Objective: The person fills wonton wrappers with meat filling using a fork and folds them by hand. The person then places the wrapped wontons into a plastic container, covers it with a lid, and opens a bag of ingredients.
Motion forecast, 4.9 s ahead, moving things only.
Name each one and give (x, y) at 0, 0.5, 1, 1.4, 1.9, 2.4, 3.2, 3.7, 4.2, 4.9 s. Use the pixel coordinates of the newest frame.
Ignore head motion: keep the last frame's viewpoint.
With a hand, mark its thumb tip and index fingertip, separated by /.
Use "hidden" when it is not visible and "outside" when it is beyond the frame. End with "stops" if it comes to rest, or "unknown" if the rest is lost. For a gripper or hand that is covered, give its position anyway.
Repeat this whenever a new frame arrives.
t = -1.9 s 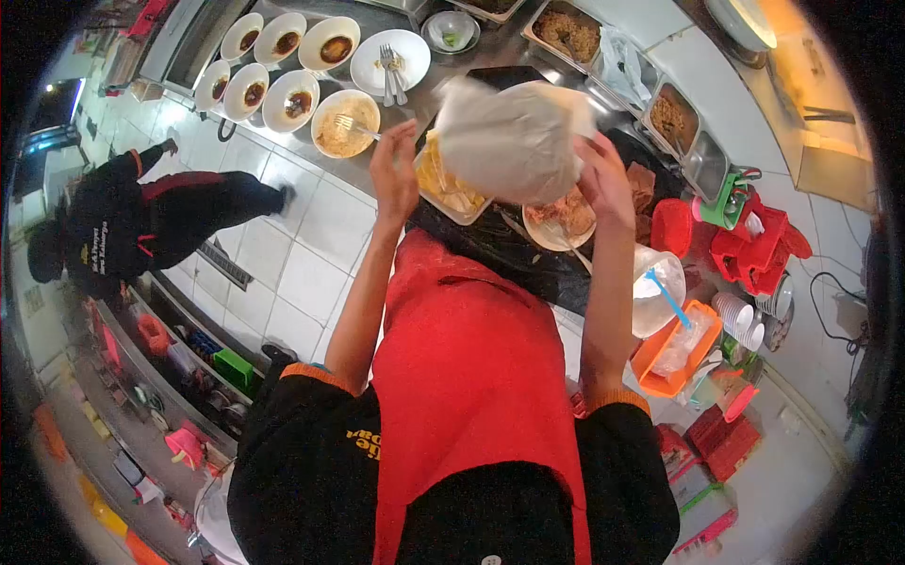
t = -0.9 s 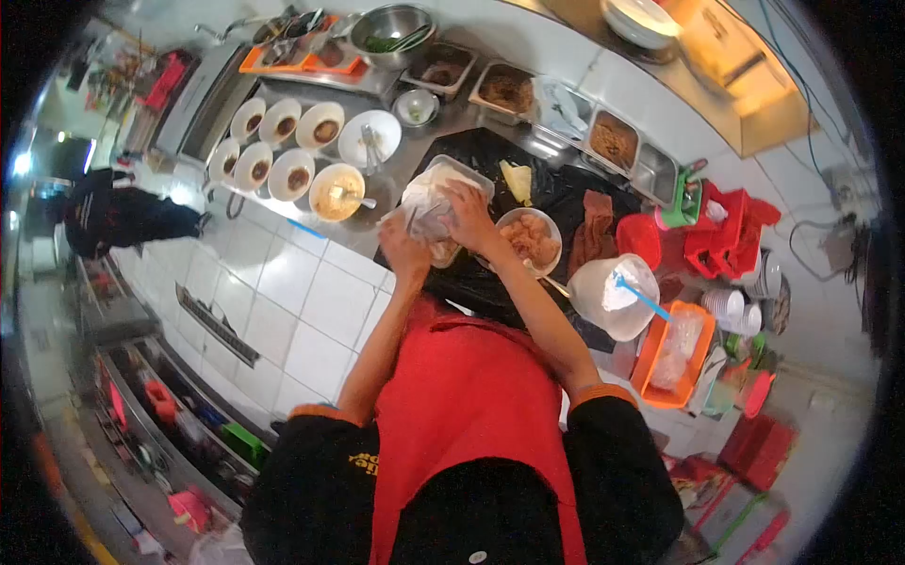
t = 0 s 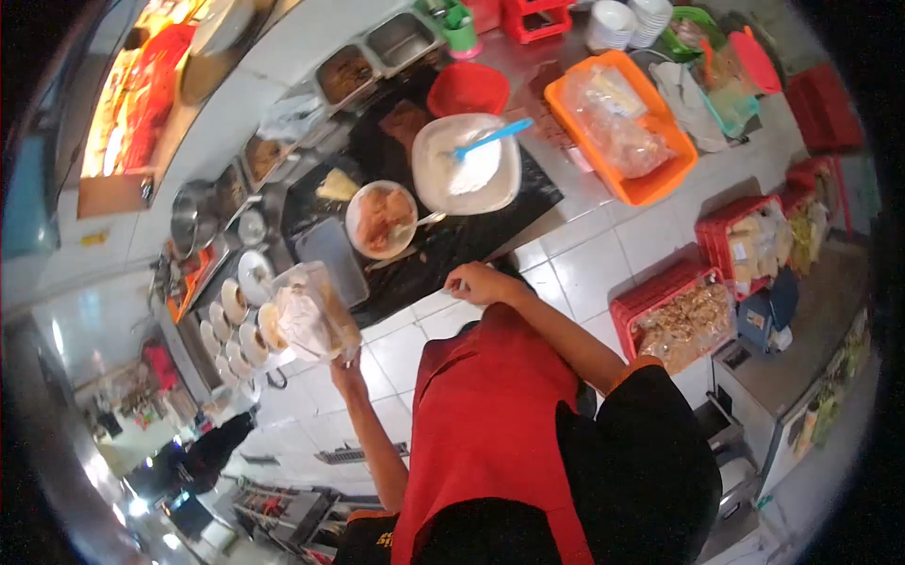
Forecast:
clear plastic container of wontons: (318, 316) (419, 427) (479, 433) (462, 418) (441, 409) (449, 404) (446, 405) (443, 405) (442, 412) (444, 425)
beige paper sheet: (304, 316) (422, 416) (482, 420) (466, 400) (447, 393) (456, 390) (452, 388) (450, 389) (449, 397) hidden
translucent plastic lid: (332, 257) (332, 257) (354, 287) (358, 256) (351, 274) (349, 300) (349, 300) (348, 300) (345, 309) (460, 392)
left hand: (352, 352)/(340, 343) (444, 449)/(438, 443) (501, 450)/(499, 453) (486, 428)/(482, 429) (468, 417)/(466, 421) (474, 418)/(471, 422) (468, 417)/(464, 421) (467, 419)/(464, 423) (471, 423)/(467, 422) (465, 434)/(460, 433)
right hand: (456, 298)/(451, 290) (369, 325)/(353, 310) (389, 331)/(381, 326) (371, 276)/(379, 254) (366, 275)/(371, 261) (332, 270)/(342, 272) (380, 238)/(389, 241) (361, 315)/(376, 299) (364, 328)/(369, 336) (443, 377)/(447, 367)

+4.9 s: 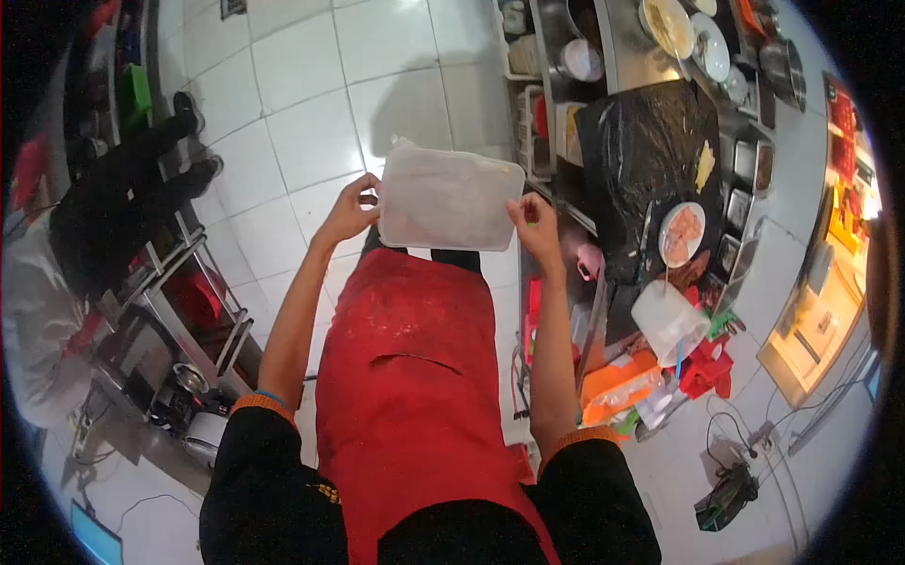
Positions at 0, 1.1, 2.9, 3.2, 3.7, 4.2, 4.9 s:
clear plastic container of wontons: (445, 205) (514, 211) hidden hidden hidden (584, 139) (584, 139)
beige paper sheet: hidden (525, 189) hidden hidden hidden hidden (590, 127)
translucent plastic lid: (450, 199) hidden hidden hidden hidden (465, 79) (465, 79)
left hand: (387, 208)/(383, 195) (454, 152)/(455, 155) (327, 286)/(326, 289) (322, 241)/(321, 242) (311, 245)/(312, 243) (332, 267)/(332, 268) (356, 308)/(358, 314)
right hand: (509, 208)/(517, 213) (526, 250)/(520, 237) (572, 192)/(559, 186) (462, 275)/(458, 274) (491, 226)/(491, 235) (496, 274)/(494, 273) (477, 184)/(476, 190)

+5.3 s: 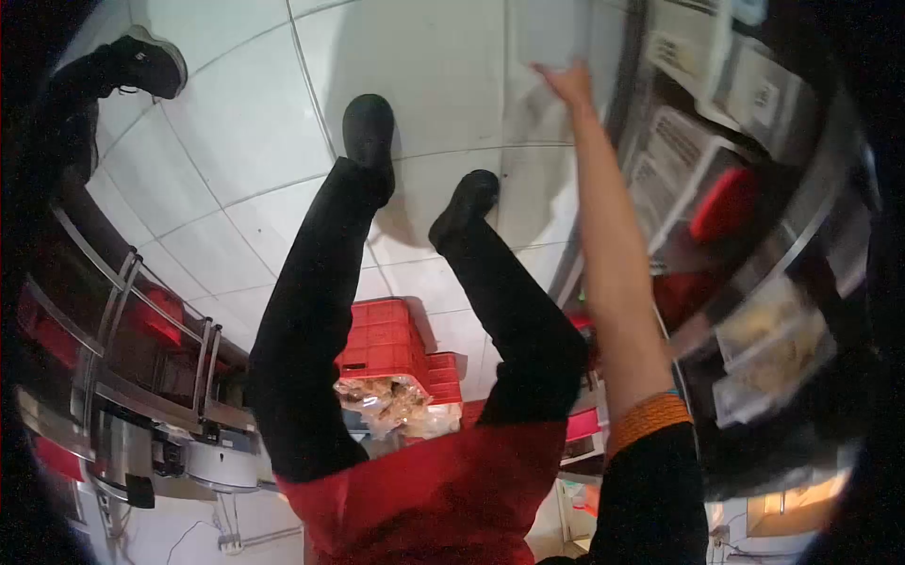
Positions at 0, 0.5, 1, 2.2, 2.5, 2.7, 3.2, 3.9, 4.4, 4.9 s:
translucent plastic lid: (552, 31) (549, 41) (715, 426) hidden hidden hidden hidden hidden hidden hidden
left hand: (364, 457)/(369, 458) (346, 442)/(352, 442) (327, 463)/(330, 455) (412, 558)/(403, 533) (484, 555)/(474, 522) (457, 517)/(452, 494) (563, 509)/(557, 499) (631, 538)/(634, 536) (619, 539)/(621, 535) (622, 552)/(625, 548)
right hand: (525, 68)/(573, 58) (543, 67)/(559, 61) (651, 469)/(654, 448) (552, 495)/(550, 487) (481, 503)/(477, 497) (518, 516)/(521, 514) (640, 504)/(641, 499) (654, 493)/(653, 489) (656, 491)/(653, 487) (650, 502)/(646, 498)

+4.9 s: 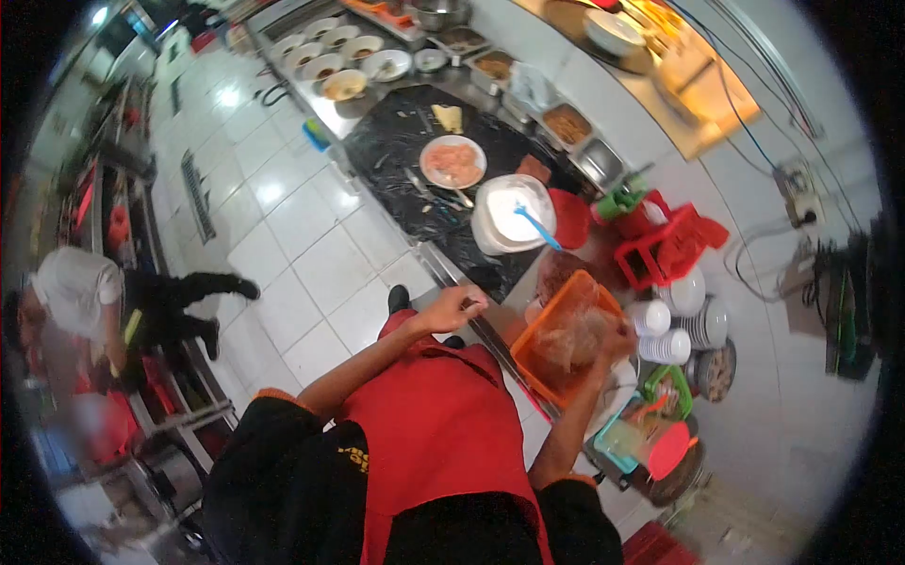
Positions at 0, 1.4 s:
clear plastic ingredient bag: (573, 339) (490, 301)
small white packet: (471, 304) (361, 257)
left hand: (481, 307)/(485, 304) (346, 254)/(352, 238)
right hand: (619, 317)/(618, 324) (367, 264)/(368, 246)

